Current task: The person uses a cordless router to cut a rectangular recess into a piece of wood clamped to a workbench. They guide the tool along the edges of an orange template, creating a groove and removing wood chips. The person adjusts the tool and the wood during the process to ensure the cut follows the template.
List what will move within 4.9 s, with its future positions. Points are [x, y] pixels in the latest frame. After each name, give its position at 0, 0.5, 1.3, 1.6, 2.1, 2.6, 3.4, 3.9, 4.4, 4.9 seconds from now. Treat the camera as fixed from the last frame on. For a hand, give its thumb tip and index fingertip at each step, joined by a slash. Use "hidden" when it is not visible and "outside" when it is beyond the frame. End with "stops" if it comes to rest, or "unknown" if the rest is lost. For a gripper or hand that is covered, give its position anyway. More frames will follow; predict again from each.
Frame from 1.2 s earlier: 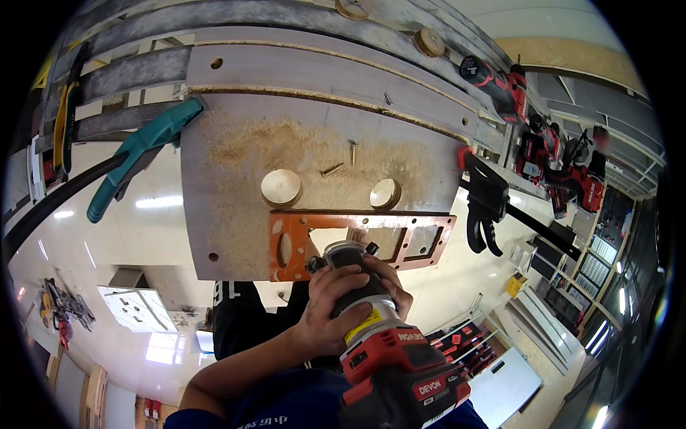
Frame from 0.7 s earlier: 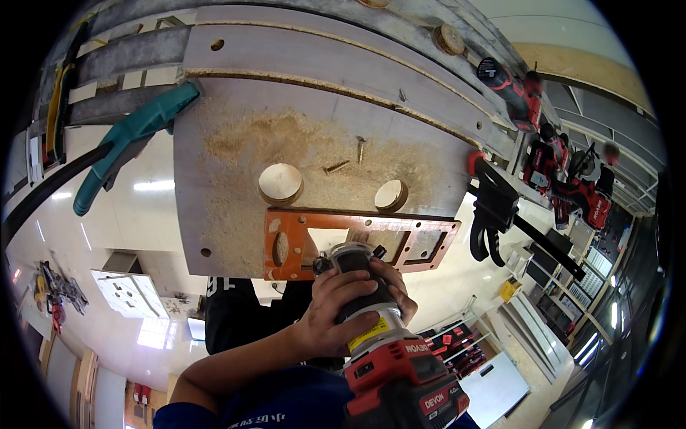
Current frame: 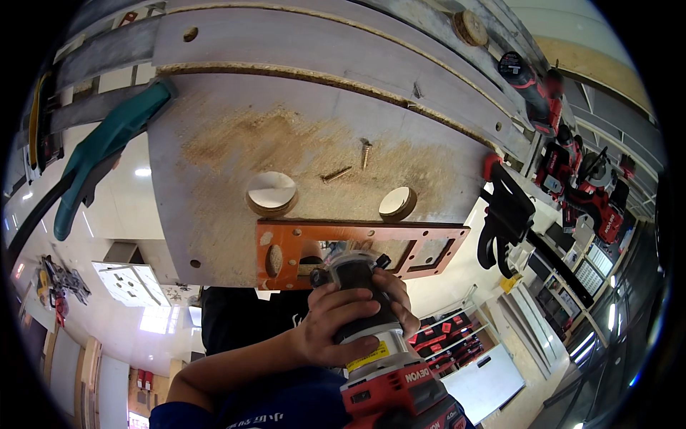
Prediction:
red and black cordless router: [379, 352] [376, 346] [371, 342] [375, 338] [381, 333] [372, 340] stops
right hand: [373, 321]/[388, 307] [377, 323]/[387, 310] [370, 333]/[383, 322] [382, 329]/[388, 313] [386, 324]/[397, 309] [377, 327]/[385, 313] [369, 336]/[380, 321] [379, 336]/[382, 327] [371, 339]/[381, 330] [370, 335]/[381, 326]

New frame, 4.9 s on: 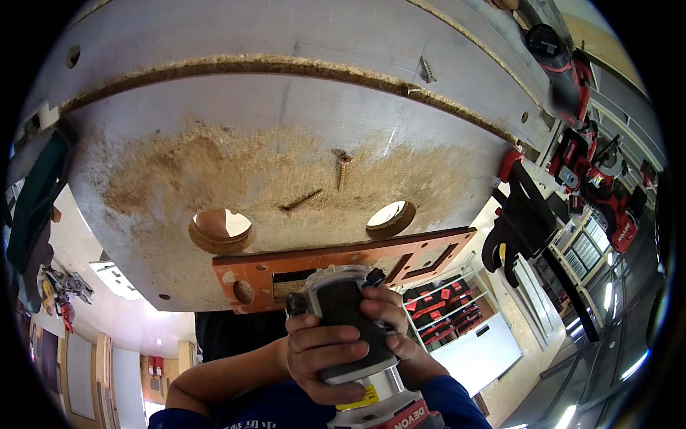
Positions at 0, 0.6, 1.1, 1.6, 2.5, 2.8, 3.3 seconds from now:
red and black cordless router: [360, 363] [365, 361] [366, 360] [373, 358] [369, 357] [371, 370] [346, 357]
left hand: [365, 361]/[361, 387] [370, 363]/[367, 389] [372, 363]/[368, 389] [375, 368]/[374, 390] [366, 360]/[372, 378] [354, 357]/[360, 366] [326, 348]/[338, 331]
right hand: [362, 346]/[373, 341] [372, 349]/[384, 344] [375, 351]/[385, 345] [377, 343]/[391, 339] [373, 335]/[382, 324] [364, 332]/[377, 322] [332, 319]/[370, 296]

